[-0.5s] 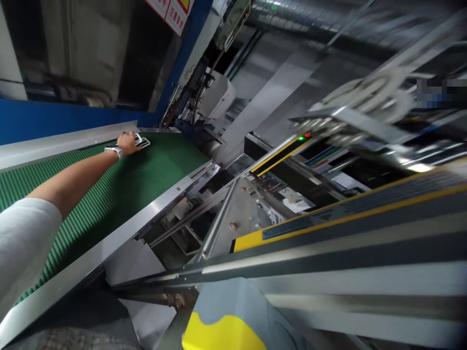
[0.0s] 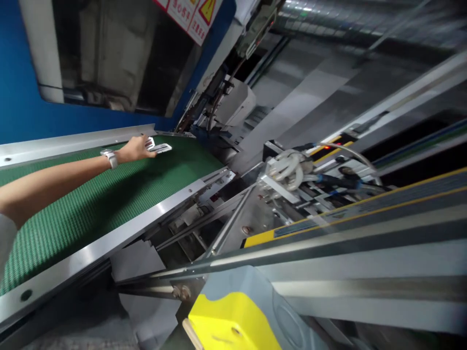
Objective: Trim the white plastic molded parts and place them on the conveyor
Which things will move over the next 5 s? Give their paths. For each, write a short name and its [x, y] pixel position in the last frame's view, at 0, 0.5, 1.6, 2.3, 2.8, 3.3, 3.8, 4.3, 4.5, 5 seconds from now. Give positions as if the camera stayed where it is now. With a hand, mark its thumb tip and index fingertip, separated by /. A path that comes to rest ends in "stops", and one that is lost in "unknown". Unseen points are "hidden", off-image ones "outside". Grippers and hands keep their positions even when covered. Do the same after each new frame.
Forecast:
bunch of white plastic molded parts: [158, 147] outside hidden hidden outside outside outside outside outside hidden
left hand: [156, 154]/[148, 150] outside unknown

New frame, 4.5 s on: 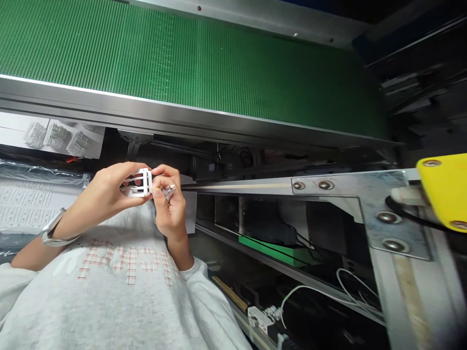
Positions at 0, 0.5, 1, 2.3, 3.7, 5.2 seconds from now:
beige-handled cutting pliers: [168, 192] [174, 196] [177, 198] [171, 204] [164, 202] [176, 218]
bunch of white plastic molded parts: [141, 183] [143, 189] [146, 186] [146, 191] [142, 192] [145, 207]
left hand: [152, 193]/[149, 173] [152, 200]/[151, 172] [149, 184]/[146, 175] [149, 191]/[145, 181] [145, 190]/[144, 183] [157, 226]/[159, 196]
right hand: [155, 187]/[150, 193] [158, 191]/[154, 196] [153, 187]/[155, 189] [151, 193]/[153, 194] [147, 192]/[149, 199] [162, 224]/[176, 198]

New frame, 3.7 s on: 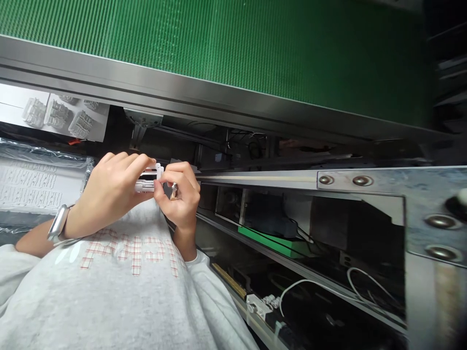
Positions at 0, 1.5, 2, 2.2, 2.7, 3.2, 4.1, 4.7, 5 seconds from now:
beige-handled cutting pliers: [174, 191] [185, 208] [189, 207] [190, 207] [189, 207] [185, 204] [183, 196] [185, 197] [181, 203]
bunch of white plastic molded parts: [150, 178] [153, 195] [152, 196] [152, 195] [151, 195] [146, 193] [138, 199] [133, 183] [140, 189]
left hand: [152, 177]/[151, 168] [166, 216]/[169, 183] [165, 216]/[165, 184] [164, 215]/[166, 183] [162, 214]/[164, 184] [158, 213]/[159, 183] [155, 220]/[152, 186] [148, 208]/[151, 163] [155, 217]/[160, 172]
right hand: [155, 179]/[157, 187] [170, 213]/[187, 186] [178, 211]/[191, 188] [179, 212]/[193, 186] [178, 216]/[191, 188] [174, 210]/[186, 186] [173, 198]/[180, 183] [175, 200]/[186, 179] [169, 206]/[181, 185]

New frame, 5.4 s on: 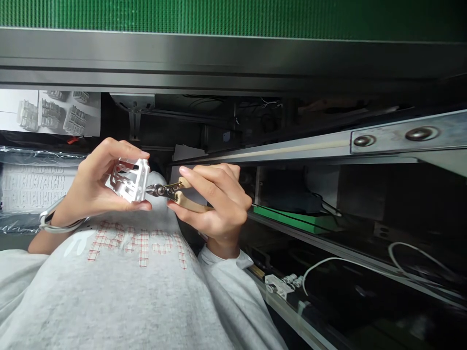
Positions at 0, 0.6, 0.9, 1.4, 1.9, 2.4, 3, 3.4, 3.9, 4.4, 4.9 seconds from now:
beige-handled cutting pliers: [177, 192] [173, 191] [171, 191] [166, 189] [175, 195] [182, 196] [184, 203] [188, 199] [181, 198] [173, 187] [155, 174]
bunch of white plastic molded parts: [131, 180] [124, 179] [121, 179] [115, 179] [124, 186] [141, 190] [143, 196] [141, 192] [139, 190] [129, 180] [112, 171]
left hand: [151, 209]/[147, 161] [146, 206]/[141, 159] [143, 206]/[139, 158] [137, 206]/[130, 159] [143, 215]/[138, 165] [157, 229]/[160, 169] [159, 233]/[165, 175] [156, 229]/[159, 170] [155, 225]/[159, 168] [152, 213]/[146, 158] [138, 198]/[127, 148]
right hand: [165, 198]/[176, 173] [164, 196]/[173, 174] [162, 196]/[170, 172] [161, 188]/[163, 174] [162, 200]/[173, 171] [174, 198]/[181, 180] [174, 207]/[180, 187] [177, 204]/[187, 184] [171, 206]/[178, 182] [163, 196]/[170, 175] [147, 182]/[149, 163]

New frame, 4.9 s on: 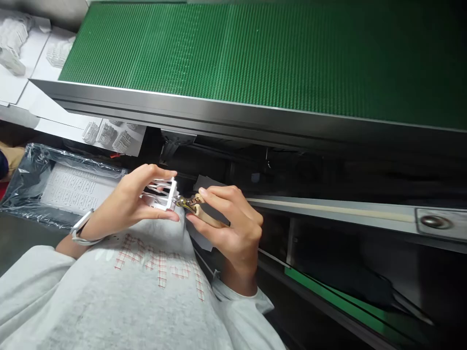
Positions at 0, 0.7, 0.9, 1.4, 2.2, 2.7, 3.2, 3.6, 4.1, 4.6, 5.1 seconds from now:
beige-handled cutting pliers: [196, 205] [202, 207] [219, 202] [220, 204] [208, 212] [203, 208] [200, 206] [199, 206] [202, 203] [200, 207] [201, 207]
bunch of white plastic molded parts: [161, 193] [165, 195] [172, 199] [179, 216] [179, 185] [176, 179] [172, 178] stops
left hand: [180, 223]/[176, 177] [184, 222]/[180, 180] [188, 229]/[186, 186] [188, 221]/[212, 195] [188, 187]/[195, 168] [183, 180]/[189, 162] [180, 177]/[182, 162] [179, 177]/[182, 162] [178, 181]/[180, 164] stops
right hand: [185, 209]/[194, 195] [187, 210]/[198, 197] [204, 207]/[213, 194] [209, 207]/[224, 197] [197, 213]/[209, 204] [193, 208]/[203, 199] stops

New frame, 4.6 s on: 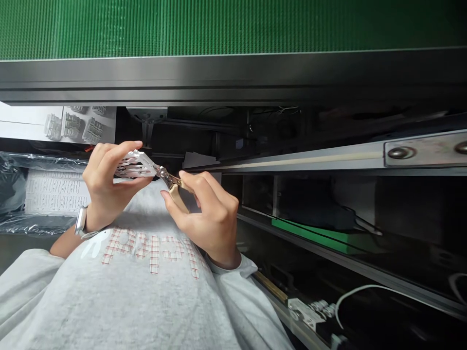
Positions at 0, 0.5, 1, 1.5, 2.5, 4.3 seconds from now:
beige-handled cutting pliers: [176, 186] [177, 186] [174, 188] [179, 168] [197, 177] [163, 166]
bunch of white plastic molded parts: [136, 165] [138, 165] [135, 167] [145, 181] [156, 191] [143, 183]
left hand: [150, 165]/[143, 144] [152, 165]/[145, 145] [150, 169]/[142, 146] [167, 198]/[160, 167] [170, 207]/[174, 176] [149, 157]/[149, 158]
right hand: [167, 188]/[174, 177] [170, 187]/[175, 177] [164, 189]/[171, 182] [168, 175]/[171, 163] [168, 210]/[172, 171] [149, 178]/[146, 167]

